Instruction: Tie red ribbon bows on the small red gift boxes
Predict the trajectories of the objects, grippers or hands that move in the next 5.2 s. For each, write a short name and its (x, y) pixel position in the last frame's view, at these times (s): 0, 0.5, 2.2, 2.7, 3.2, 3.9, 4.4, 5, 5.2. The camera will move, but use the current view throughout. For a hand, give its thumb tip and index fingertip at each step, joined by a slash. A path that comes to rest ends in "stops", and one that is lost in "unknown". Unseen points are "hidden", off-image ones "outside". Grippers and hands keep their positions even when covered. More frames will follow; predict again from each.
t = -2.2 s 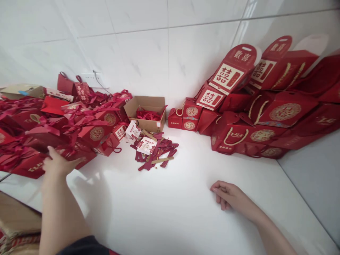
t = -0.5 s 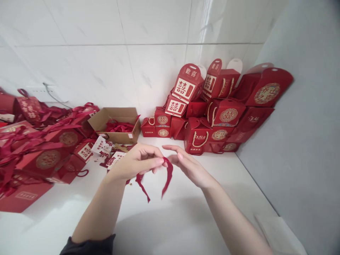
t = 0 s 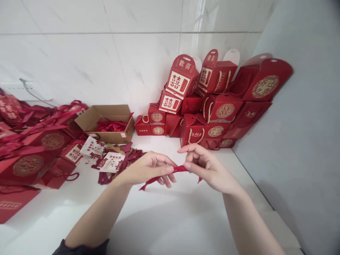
red satin ribbon: (179, 169) (180, 180) (165, 184) (276, 181) (263, 174) (199, 170) (194, 168) (189, 166) (189, 168)
small red gift box with gold rope handle: (194, 133) (194, 133) (194, 133) (194, 133) (196, 139) (173, 176) stops
left hand: (174, 171)/(176, 173) (175, 203)/(174, 198) unknown
right hand: (185, 164)/(180, 154) (192, 164)/(186, 155) (176, 178)/(168, 179) (294, 139)/(284, 147) (264, 145)/(264, 162) (195, 162)/(202, 171) (193, 162)/(199, 173) (192, 160)/(195, 170) (190, 163)/(193, 172)

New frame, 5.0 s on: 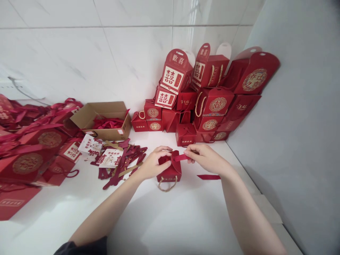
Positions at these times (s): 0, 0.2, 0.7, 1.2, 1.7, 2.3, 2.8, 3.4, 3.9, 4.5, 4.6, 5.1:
red satin ribbon: (184, 157) (184, 159) (167, 155) (183, 169) (206, 169) (166, 159) (174, 159) (171, 158) (169, 158) (172, 165) (172, 165) (169, 161)
left hand: (172, 162)/(175, 159) (171, 160)/(173, 160) (160, 155)/(158, 152) (152, 156)/(151, 156) (155, 155)/(154, 156) (138, 156)/(134, 160) unknown
right hand: (186, 152)/(189, 161) (185, 154)/(188, 163) (166, 154)/(162, 147) (164, 154)/(161, 150) (159, 157)/(155, 151) (173, 147)/(170, 146) (177, 155)/(180, 165) (181, 158)/(181, 160) (182, 152)/(177, 153) (190, 159)/(184, 163) (187, 151)/(181, 164) (190, 158)/(187, 157)

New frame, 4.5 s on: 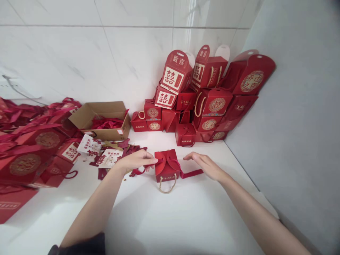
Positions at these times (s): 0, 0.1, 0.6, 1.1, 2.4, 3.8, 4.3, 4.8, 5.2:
red satin ribbon: (173, 164) (173, 164) (170, 160) (172, 161) (173, 162) (174, 155) (171, 134) (172, 137) (172, 137)
small red gift box with gold rope handle: (167, 166) (167, 166) (167, 166) (167, 166) (167, 166) (163, 173) stops
left hand: (159, 161)/(152, 170) (160, 162)/(153, 170) (155, 162)/(152, 168) (157, 161)/(151, 170) (163, 161)/(154, 166) (161, 149)/(163, 156) (169, 135)/(167, 122) (168, 136)/(171, 128) (174, 137)/(174, 130)
right hand: (191, 159)/(184, 162) (187, 150)/(181, 163) (190, 157)/(187, 157) (193, 166)/(189, 164) (195, 160)/(191, 169) (193, 130)/(192, 142) (188, 126)/(181, 129) (180, 130)/(180, 138) (177, 132)/(175, 139)

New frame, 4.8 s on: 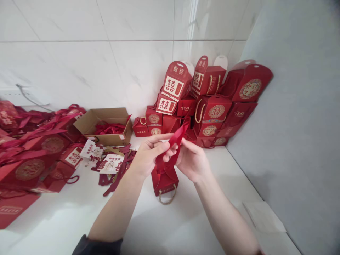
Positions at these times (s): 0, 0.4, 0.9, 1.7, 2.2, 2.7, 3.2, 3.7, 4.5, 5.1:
red satin ribbon: (173, 144) (172, 144) (172, 143) (164, 147) (164, 150) (169, 150) (180, 150) (180, 151) (180, 153) (181, 153)
small red gift box with gold rope handle: (165, 178) (164, 178) (164, 177) (166, 178) (169, 180) (171, 181) (171, 182) (171, 181) (173, 181) (174, 182)
left hand: (168, 143)/(171, 135) (174, 144)/(175, 137) (173, 143)/(172, 142) (163, 175)/(165, 171) (167, 180)/(170, 177) (169, 180)/(173, 175) (169, 168)/(173, 176) (166, 174)/(172, 179) (172, 181)/(172, 180) (173, 182)/(176, 181)
right hand: (180, 137)/(180, 145) (177, 139)/(175, 146) (178, 140)/(175, 138) (165, 134)/(167, 139) (163, 135)/(165, 140) (170, 131)/(172, 137) (187, 133)/(188, 139) (188, 134)/(189, 141) (186, 140)/(186, 146) (189, 136)/(190, 143)

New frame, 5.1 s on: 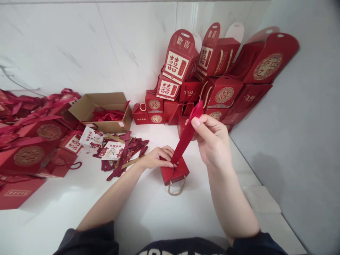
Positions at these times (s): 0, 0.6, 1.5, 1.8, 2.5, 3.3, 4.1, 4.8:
red satin ribbon: (184, 140) (175, 140) (173, 152) (178, 154) (175, 160) (170, 164) (170, 167) (174, 167)
right hand: (194, 120)/(194, 129) (178, 124)/(177, 121) (174, 158)/(170, 155) (182, 149)/(179, 150) (136, 185)/(130, 188) (177, 150)/(177, 158) (180, 174)/(182, 178) (176, 157)/(173, 158)

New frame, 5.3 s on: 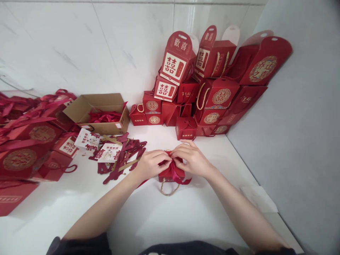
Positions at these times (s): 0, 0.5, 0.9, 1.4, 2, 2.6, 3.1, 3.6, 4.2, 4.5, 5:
red satin ribbon: (172, 170) (172, 170) (173, 170) (171, 172) (177, 155) (183, 163) (180, 161) (176, 163) (171, 162) stops
left hand: (168, 161)/(171, 162) (169, 162)/(172, 163) (168, 163)/(171, 163) (169, 163)/(170, 163) (169, 162)/(170, 163) (169, 162)/(171, 163) (169, 162)/(171, 163) (172, 162)/(168, 159) (164, 163)/(156, 164) (160, 168)/(154, 170) (168, 160)/(171, 159)
right hand: (177, 160)/(172, 160) (180, 160)/(172, 157) (181, 161)/(172, 159) (179, 159)/(175, 158) (202, 140)/(203, 142) (193, 160)/(203, 167) (187, 154)/(190, 162) (180, 161)/(186, 166) (183, 161)/(187, 164) (182, 161)/(187, 164) (180, 163)/(186, 164)

